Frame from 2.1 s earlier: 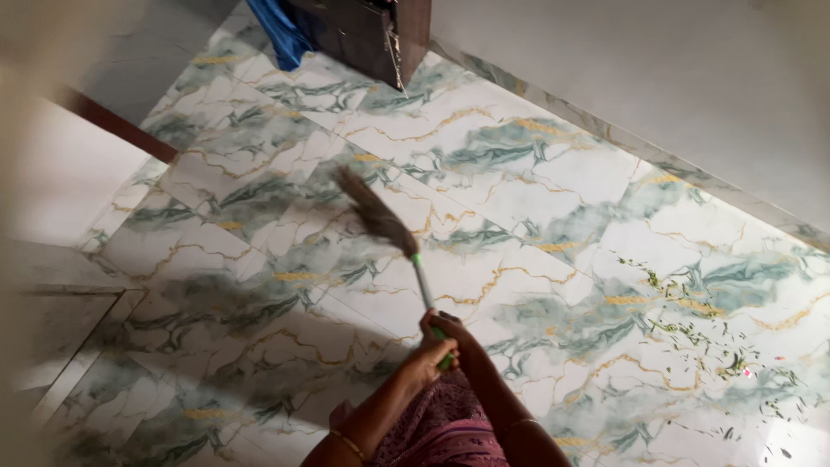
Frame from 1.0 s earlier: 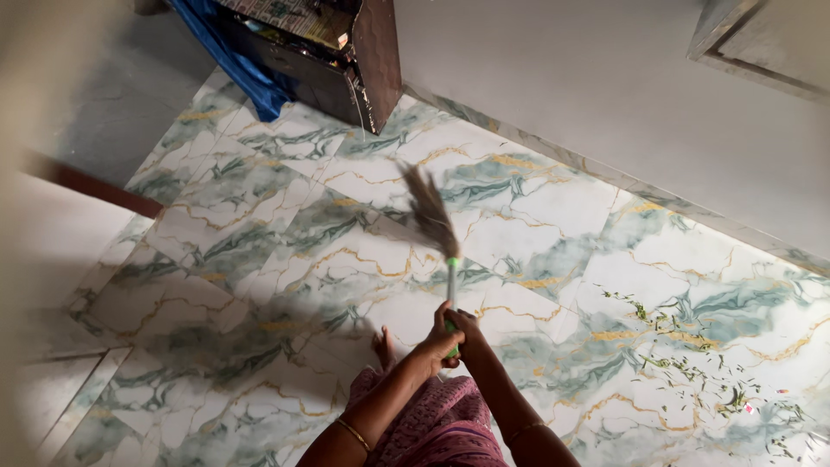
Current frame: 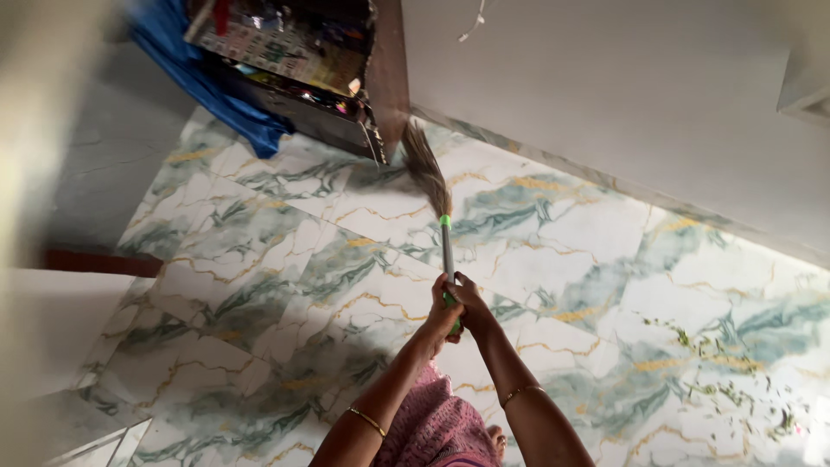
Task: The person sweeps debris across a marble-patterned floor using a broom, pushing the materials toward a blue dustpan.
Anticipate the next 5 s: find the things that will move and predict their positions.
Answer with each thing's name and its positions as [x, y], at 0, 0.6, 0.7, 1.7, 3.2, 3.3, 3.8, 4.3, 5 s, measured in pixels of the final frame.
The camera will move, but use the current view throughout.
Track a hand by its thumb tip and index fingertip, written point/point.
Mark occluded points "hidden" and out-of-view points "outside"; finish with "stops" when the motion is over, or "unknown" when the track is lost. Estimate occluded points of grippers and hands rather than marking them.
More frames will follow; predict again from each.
grass broom with green and silver handle: [445, 222] [426, 212] [437, 222] [599, 317] [638, 426] [620, 445] [706, 416] [485, 319] [475, 245]
left hand: [461, 307]/[444, 276] [446, 307]/[428, 277] [447, 306]/[431, 276] [540, 408]/[545, 363] outside outside outside/[614, 455] [532, 440]/[522, 395] [494, 398]/[487, 352]
right hand: [447, 283]/[452, 275] [432, 286]/[440, 269] [436, 285]/[444, 275] [528, 373]/[539, 354] outside outside [599, 444]/[630, 448] [511, 393]/[507, 380] [461, 345]/[474, 315]

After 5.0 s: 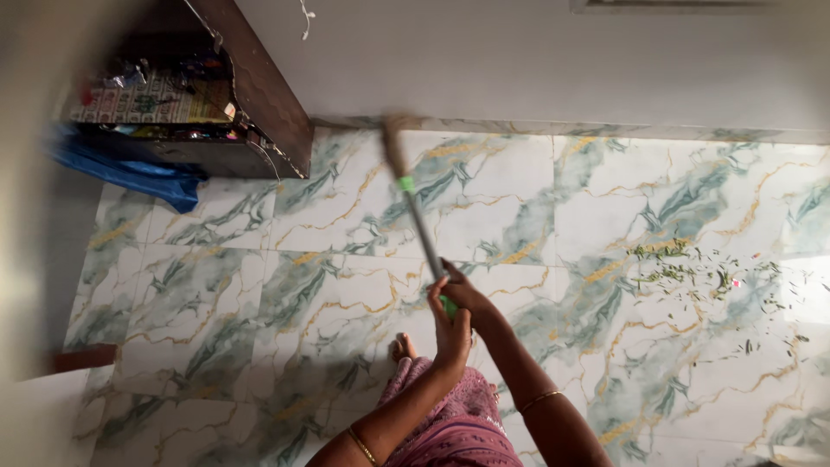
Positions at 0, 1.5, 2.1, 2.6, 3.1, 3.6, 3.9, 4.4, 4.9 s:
grass broom with green and silver handle: [409, 191] [621, 279] [667, 375] [685, 365] [715, 397] [803, 422] outside outside [723, 423]
green leaf debris: [687, 270] [687, 270] [757, 323] stops
left hand: [465, 313]/[447, 277] [589, 413]/[593, 374] outside/[636, 433] outside outside/[642, 446] outside/[631, 430] outside/[618, 444] [510, 446]/[538, 439] [588, 413]/[626, 391]
right hand: [432, 287]/[438, 259] [568, 367]/[583, 353] [614, 423]/[621, 417] [630, 454]/[631, 446] [633, 442]/[660, 435] [648, 435]/[649, 438] [621, 458]/[619, 461] [546, 428]/[535, 414] [629, 396]/[620, 393]

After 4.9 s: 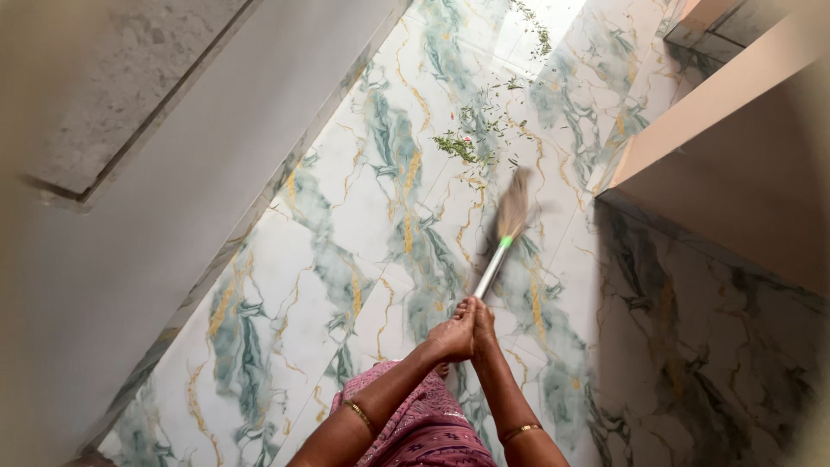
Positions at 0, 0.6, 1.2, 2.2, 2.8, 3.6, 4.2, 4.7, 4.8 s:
grass broom with green and silver handle: [506, 243] [472, 248] [523, 248] [464, 277] [441, 188] [465, 159] [447, 181] [457, 169] [463, 146]
green leaf debris: [464, 145] [464, 145] [464, 145] [464, 145] [464, 145] [464, 145] [464, 145] [451, 113] [469, 99]
left hand: [470, 342]/[464, 298] [450, 313]/[445, 280] [445, 313]/[459, 281] [377, 305]/[405, 280] [384, 252]/[390, 228] [446, 231]/[450, 208] [517, 323]/[500, 317] [493, 262]/[479, 248] [494, 256]/[483, 243]
right hand: [469, 294]/[465, 300] [439, 278]/[441, 283] [460, 278]/[459, 286] [402, 274]/[399, 278] [393, 227]/[395, 231] [441, 213]/[440, 217] [479, 280]/[487, 264] [469, 238]/[479, 226] [472, 223]/[487, 208]

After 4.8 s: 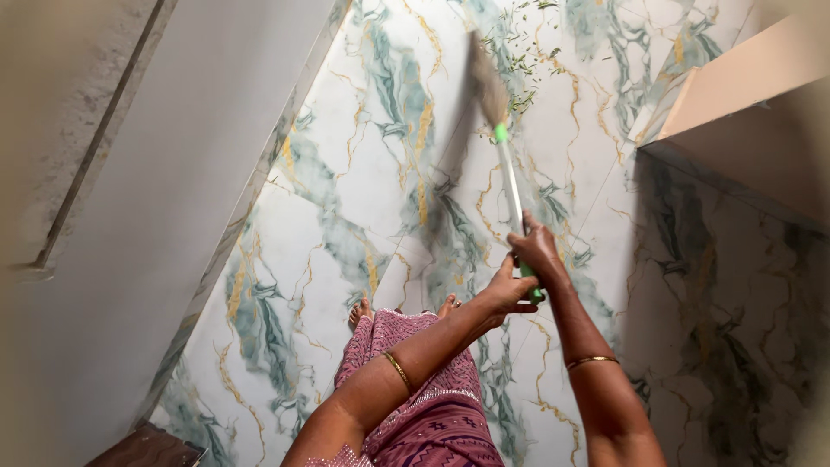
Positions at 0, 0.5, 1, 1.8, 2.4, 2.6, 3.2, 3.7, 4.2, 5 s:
grass broom with green and silver handle: [502, 137] [496, 225] [541, 150] [547, 180] [534, 240] [510, 222] [573, 220] [541, 159] [469, 158] [509, 151]
green leaf debris: [511, 73] [510, 77] [544, 30] outside stops
left hand: [538, 283]/[523, 257] [576, 368]/[558, 336] [555, 320]/[548, 299] [548, 342]/[533, 319] [516, 321]/[489, 312] [520, 306]/[490, 294] [522, 302]/[506, 276] [503, 270]/[483, 232] [458, 235]/[433, 206] [483, 230]/[461, 195]
right hand: [512, 238]/[529, 213] [543, 322]/[547, 297] [538, 266]/[557, 235] [535, 292]/[562, 268] [496, 299]/[506, 292] [495, 278]/[495, 279] [506, 264]/[506, 268] [488, 226]/[489, 230] [441, 203]/[437, 209] [474, 196]/[468, 204]

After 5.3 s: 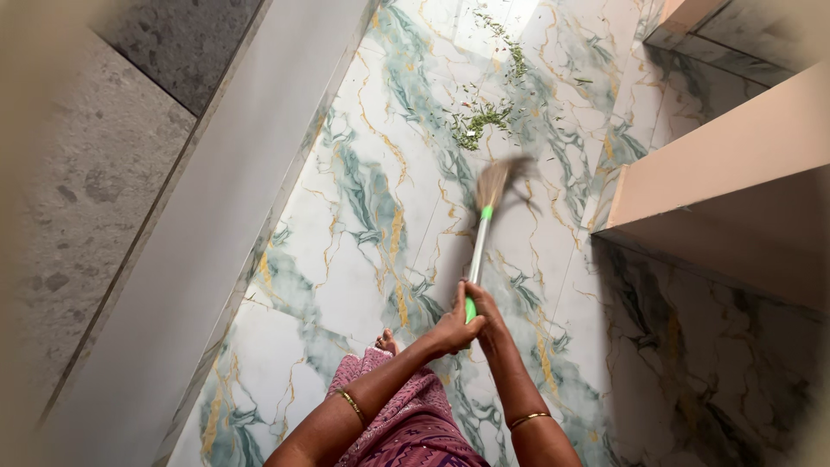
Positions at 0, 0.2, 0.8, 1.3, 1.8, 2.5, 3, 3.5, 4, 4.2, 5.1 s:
grass broom with green and silver handle: [486, 214] [517, 190] [522, 236] [579, 213] [561, 178] [537, 218] [504, 156] [508, 216] [517, 165] [503, 212] [520, 203]
left hand: [480, 320]/[452, 284] [498, 320]/[476, 276] [517, 325]/[497, 294] [549, 316]/[530, 278] [565, 291]/[541, 252] [544, 309]/[519, 273] [585, 310]/[537, 265] [566, 300]/[519, 276] [582, 298]/[526, 272] [598, 314]/[536, 290] [609, 314]/[552, 293]
right hand: [465, 282]/[460, 285] [489, 278]/[486, 274] [499, 286]/[498, 290] [542, 274]/[543, 275] [547, 250]/[543, 255] [520, 267]/[516, 275] [538, 259]/[533, 243] [526, 270]/[532, 260] [544, 260]/[554, 236] [552, 282]/[551, 267] [561, 277]/[560, 262]

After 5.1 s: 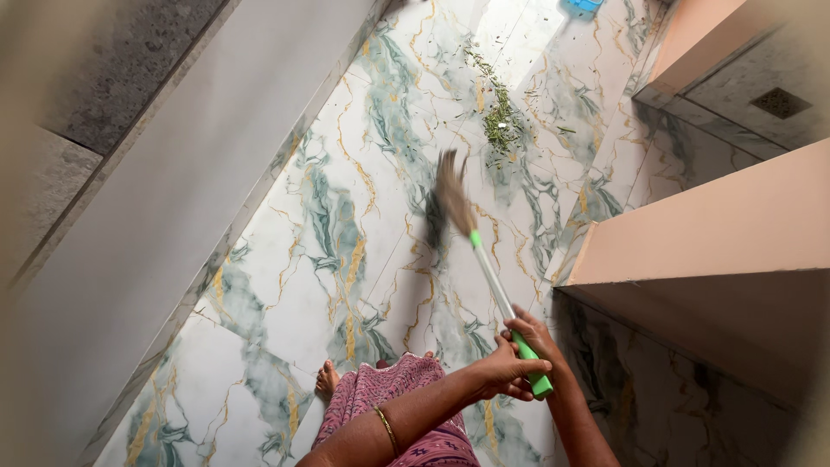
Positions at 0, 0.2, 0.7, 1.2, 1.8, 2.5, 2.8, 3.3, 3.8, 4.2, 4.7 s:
grass broom with green and silver handle: [476, 241] [485, 276] [498, 194] [376, 241] [430, 196] [431, 215] [349, 200] [331, 262] [377, 157] [369, 197] [427, 110]
green leaf debris: [501, 122] [501, 122] [517, 137] [498, 126] stops
left hand: [546, 366]/[498, 336] [531, 362]/[499, 340] [515, 345]/[482, 321] [472, 358]/[457, 353] [466, 341]/[443, 319] [467, 322]/[426, 308] [452, 301]/[440, 298] [415, 283]/[407, 287] [414, 263]/[402, 253] [442, 271]/[413, 266] [430, 226]/[404, 199]
right hand: [508, 321]/[512, 305] [503, 325]/[503, 322] [496, 299]/[516, 271] [435, 335]/[436, 304] [438, 300]/[453, 273] [443, 290]/[457, 270] [425, 283]/[424, 255] [393, 287]/[385, 286] [392, 238]/[407, 219] [401, 247]/[404, 240] [411, 194]/[425, 186]

